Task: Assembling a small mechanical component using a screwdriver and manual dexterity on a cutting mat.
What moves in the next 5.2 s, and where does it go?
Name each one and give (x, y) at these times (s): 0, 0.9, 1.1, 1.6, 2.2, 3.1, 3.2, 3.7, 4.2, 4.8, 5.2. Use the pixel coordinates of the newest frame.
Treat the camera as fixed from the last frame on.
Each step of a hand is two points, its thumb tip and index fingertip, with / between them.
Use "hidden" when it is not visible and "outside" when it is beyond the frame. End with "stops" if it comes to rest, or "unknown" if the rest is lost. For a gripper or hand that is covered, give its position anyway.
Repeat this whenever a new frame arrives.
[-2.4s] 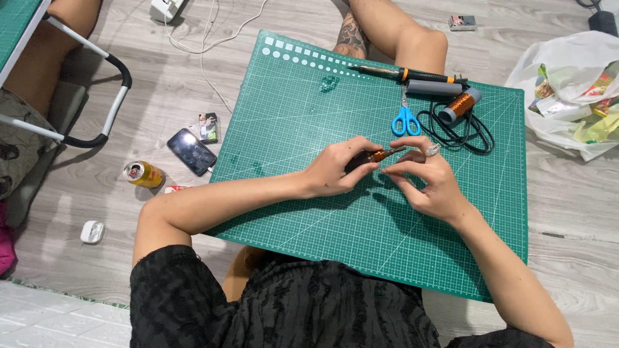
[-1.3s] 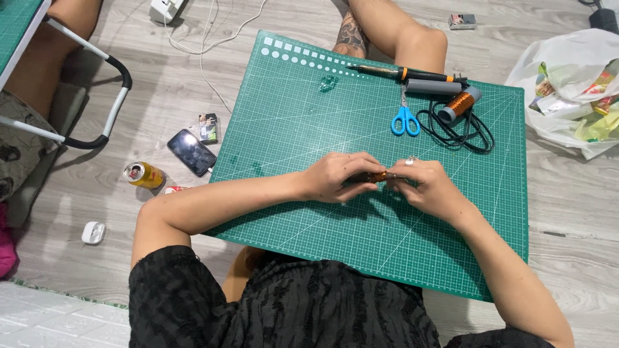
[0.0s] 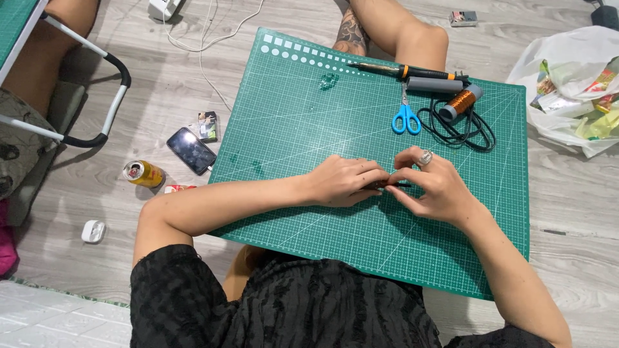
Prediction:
dark screwdriver wrapped with copper wire: (373, 184) (367, 186) (362, 175) (360, 155) (361, 156) (365, 155) (365, 156) (363, 156) (359, 160) (351, 150) (350, 147)
left hand: (381, 192)/(385, 177) (377, 195)/(376, 178) (375, 182)/(375, 170) (372, 157)/(369, 153) (373, 158)/(372, 154) (371, 148)/(376, 156) (373, 148)/(377, 156) (374, 147)/(373, 162) (370, 145)/(371, 160) (360, 127)/(368, 140) (355, 121)/(362, 132)
right hand: (392, 184)/(393, 182) (389, 174)/(391, 174) (390, 168)/(392, 169) (386, 174)/(385, 177) (390, 177)/(384, 179) (390, 175)/(388, 176) (390, 177)/(386, 177) (397, 168)/(392, 165) (396, 162)/(395, 141) (376, 174)/(371, 168) (363, 201)/(357, 208)

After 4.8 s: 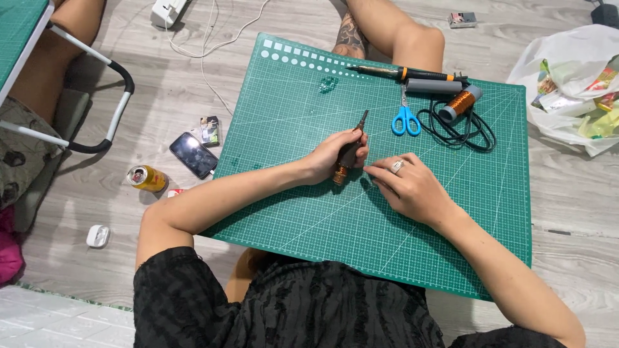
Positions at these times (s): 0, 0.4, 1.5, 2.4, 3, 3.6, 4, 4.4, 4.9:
dark screwdriver wrapped with copper wire: (349, 153) (348, 150) (345, 149) (343, 148) stops
left hand: (357, 130)/(366, 143) (353, 124)/(360, 135) (354, 126)/(359, 136) (349, 123)/(355, 133) (346, 119)/(354, 129) stops
right hand: (375, 176)/(370, 170) (362, 203)/(357, 210) (444, 150)/(425, 142) (361, 185)/(359, 175) (360, 187)/(358, 188) (418, 169)/(393, 166) (422, 157)/(402, 161) (430, 156)/(411, 154) (363, 177)/(356, 176)

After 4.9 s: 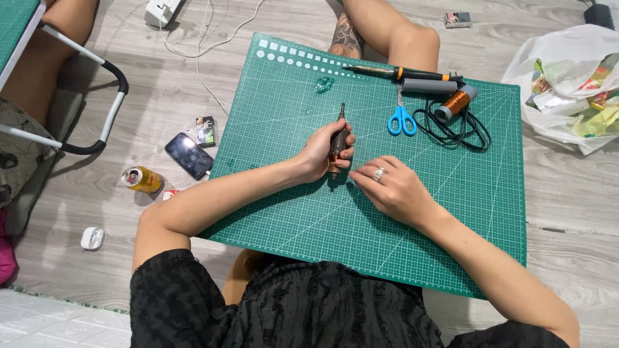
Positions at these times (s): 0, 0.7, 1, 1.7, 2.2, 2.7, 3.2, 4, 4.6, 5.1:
dark screwdriver wrapped with copper wire: (338, 143) (337, 142) (338, 142) (336, 142) (337, 141) (337, 141) (335, 140) (336, 140) (325, 136) (288, 99)
left hand: (341, 117)/(348, 127) (340, 117)/(347, 126) (340, 116)/(347, 125) (339, 116)/(346, 125) (339, 115)/(345, 125) (338, 116)/(345, 125) (332, 114)/(339, 122) (337, 117)/(343, 125) (334, 117)/(335, 123) (300, 80)/(301, 91)
right hand: (360, 176)/(352, 175) (384, 183)/(372, 192) (429, 156)/(413, 166) (354, 186)/(352, 185) (363, 180)/(358, 179) (405, 159)/(389, 158) (405, 199)/(392, 213) (461, 153)/(457, 150) (483, 159)/(477, 164) (511, 183)/(503, 188)

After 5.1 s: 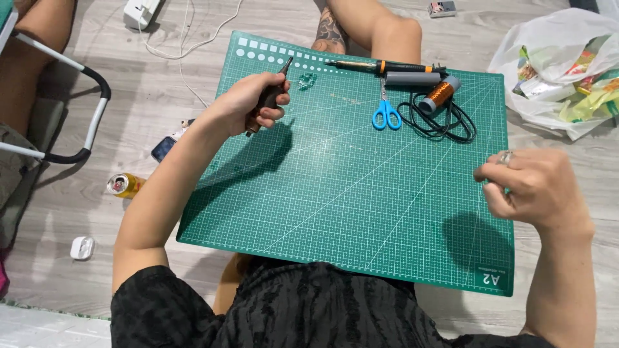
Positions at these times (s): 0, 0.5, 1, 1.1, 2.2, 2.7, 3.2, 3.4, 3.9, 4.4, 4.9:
dark screwdriver wrapped with copper wire: (269, 97) (331, 163) (337, 160) (339, 162) (345, 160) (348, 173) (349, 171) (350, 162) (350, 165) (353, 182) (350, 169)
left hand: (281, 77)/(282, 88) (349, 160)/(335, 169) (352, 148)/(348, 161) (356, 149)/(349, 164) (358, 158)/(359, 158) (359, 176)/(362, 176) (363, 180)/(365, 170) (365, 163)/(367, 154) (365, 167)/(366, 156) (363, 192)/(369, 158) (367, 176)/(368, 164)
right hand: (497, 175)/(489, 181) (451, 155)/(431, 154) (372, 155)/(373, 154) (376, 154)/(375, 155) (375, 169)/(368, 167) (375, 161)/(374, 160) (374, 161)/(377, 164) (374, 162)/(373, 161) (381, 171)/(372, 168) (375, 165)/(374, 164) (371, 164)/(377, 169)

